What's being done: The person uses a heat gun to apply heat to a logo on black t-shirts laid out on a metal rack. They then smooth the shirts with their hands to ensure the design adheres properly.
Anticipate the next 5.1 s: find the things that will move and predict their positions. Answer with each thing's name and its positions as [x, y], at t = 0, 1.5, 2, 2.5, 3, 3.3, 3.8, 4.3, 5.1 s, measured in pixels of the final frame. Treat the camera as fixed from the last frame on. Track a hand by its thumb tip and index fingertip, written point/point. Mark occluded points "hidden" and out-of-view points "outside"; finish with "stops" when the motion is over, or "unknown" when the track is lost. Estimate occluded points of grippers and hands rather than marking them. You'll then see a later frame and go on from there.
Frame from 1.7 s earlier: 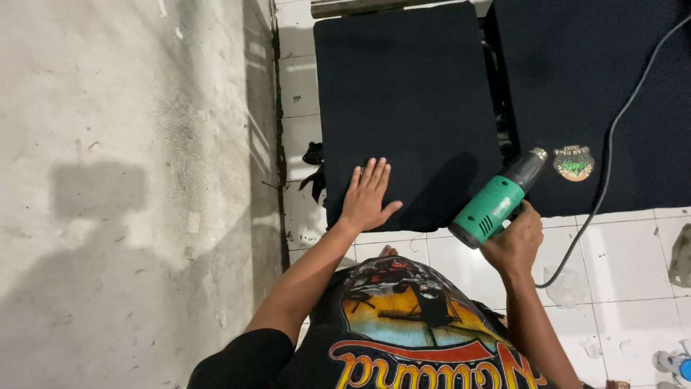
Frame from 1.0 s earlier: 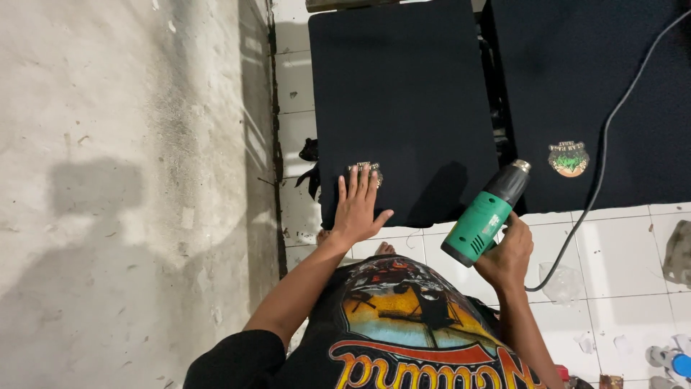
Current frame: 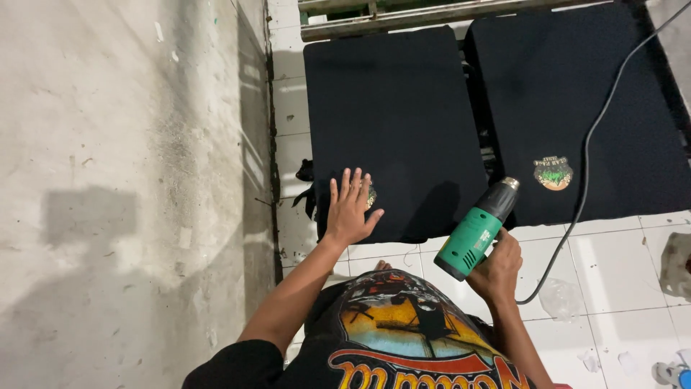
green and black heat gun: [477, 231] [469, 232] [468, 229] [444, 232] [348, 243] [316, 243] [293, 233] [301, 229] [304, 230]
left hand: [384, 211]/[368, 176] [400, 199]/[393, 161] [374, 173]/[365, 146] [372, 183]/[364, 148] [332, 146]/[336, 116] [330, 140]/[336, 111] [331, 148]/[334, 112] [337, 146]/[329, 107] [337, 145]/[336, 112]
right hand: [464, 255]/[497, 229] [456, 259]/[491, 227] [456, 257]/[490, 226] [440, 268]/[468, 224] [343, 270]/[360, 226] [304, 273]/[332, 235] [276, 264]/[315, 224] [283, 261]/[318, 223] [284, 263]/[321, 226]

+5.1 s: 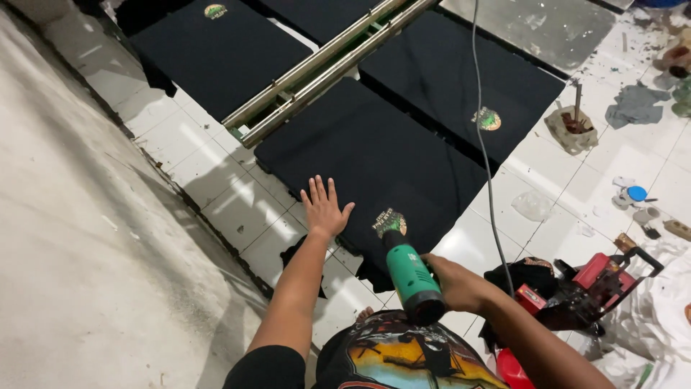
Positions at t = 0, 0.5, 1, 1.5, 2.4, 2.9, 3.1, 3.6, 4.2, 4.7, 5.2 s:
green and black heat gun: [410, 274] [415, 270] [442, 276] [438, 279] [396, 275] [411, 278] [420, 279] [418, 269] [391, 264] [396, 284] [413, 286]
right hand: [425, 311]/[415, 262] [422, 314]/[412, 266] [451, 311]/[441, 265] [449, 321]/[440, 271] [415, 314]/[404, 261] [432, 322]/[420, 272] [439, 324]/[429, 274] [436, 314]/[428, 263] [416, 306]/[405, 252] [419, 325]/[408, 276] [439, 325]/[423, 276]

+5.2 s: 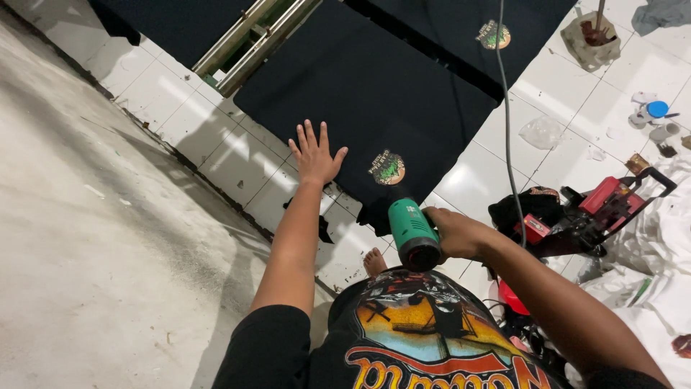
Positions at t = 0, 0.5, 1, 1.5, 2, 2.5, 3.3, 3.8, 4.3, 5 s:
green and black heat gun: [411, 227] [397, 224] [401, 204] [406, 210] [408, 222] [421, 224] [429, 214] [419, 209] [413, 205] [391, 223]
right hand: [438, 264]/[422, 216] [422, 262]/[408, 215] [428, 245]/[415, 193] [428, 251]/[412, 203] [429, 264]/[409, 216] [439, 268]/[421, 219] [449, 260]/[436, 215] [437, 255]/[424, 207] [431, 250]/[417, 202] [421, 258]/[400, 211]

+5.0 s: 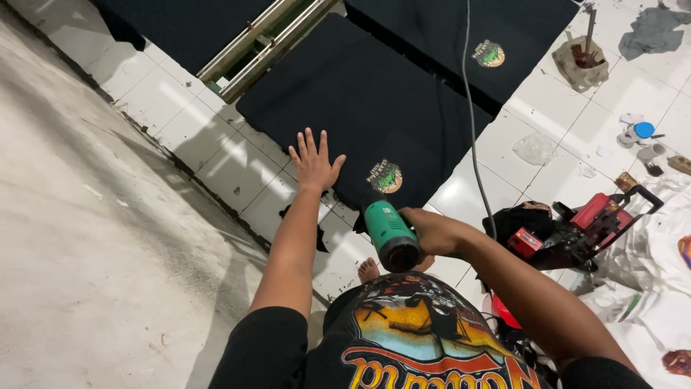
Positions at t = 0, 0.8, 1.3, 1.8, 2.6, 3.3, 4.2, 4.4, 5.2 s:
green and black heat gun: [389, 230] [396, 203] [399, 207] [403, 207] [391, 227] [403, 203] [468, 167] [498, 167] [537, 149]
left hand: [344, 155]/[323, 133] [345, 160]/[336, 135] [346, 163]/[334, 135] [345, 163]/[332, 136] [346, 161]/[333, 134] [345, 160]/[333, 135] [380, 183]/[358, 160] [420, 194]/[391, 169] [430, 180]/[389, 171]
right hand: [418, 265]/[398, 218] [419, 246]/[406, 197] [421, 245]/[409, 196] [422, 246]/[413, 197] [416, 255]/[398, 211] [424, 242]/[414, 198] [491, 197]/[486, 149] [526, 187]/[512, 142] [562, 162]/[549, 126]

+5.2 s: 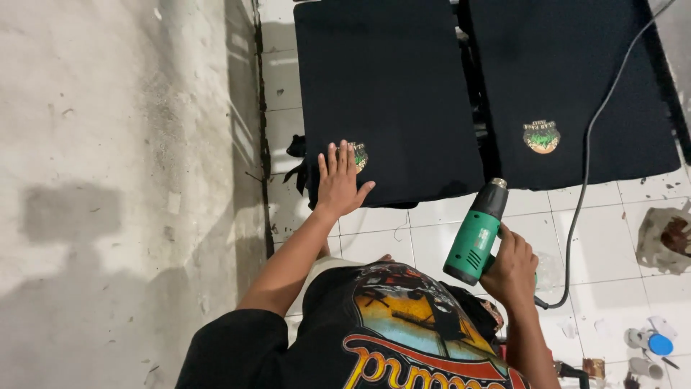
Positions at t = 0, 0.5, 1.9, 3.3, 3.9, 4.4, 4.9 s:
green and black heat gun: [476, 234] [493, 244] [626, 170] [672, 153] stops
left hand: [374, 184]/[350, 149] [377, 181]/[355, 145] [560, 162]/[564, 120] [590, 156]/[564, 121] [590, 153]/[559, 121] [605, 155]/[574, 118] [589, 151]/[549, 122]
right hand: [485, 263]/[502, 225] [501, 275]/[519, 231] [638, 207]/[661, 159] outside outside outside outside

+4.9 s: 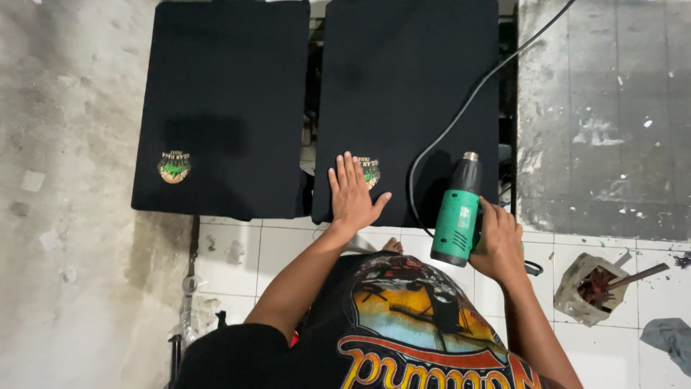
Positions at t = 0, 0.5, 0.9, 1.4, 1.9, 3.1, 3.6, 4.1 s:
green and black heat gun: [458, 214] [454, 212] [456, 215] [461, 214] [685, 134] [591, 130] stops
left hand: [390, 197]/[355, 160] [397, 202]/[376, 161] [394, 200]/[365, 159] [387, 205]/[362, 165] [394, 206]/[365, 164] [396, 210]/[369, 165] [396, 210]/[369, 166] [375, 196]/[365, 166]
right hand: [474, 249]/[480, 198] [471, 249]/[478, 196] [468, 252]/[479, 201] [478, 252]/[485, 197] [660, 176]/outside [606, 154]/[631, 132] [571, 166]/[634, 141] [375, 219]/[378, 178]

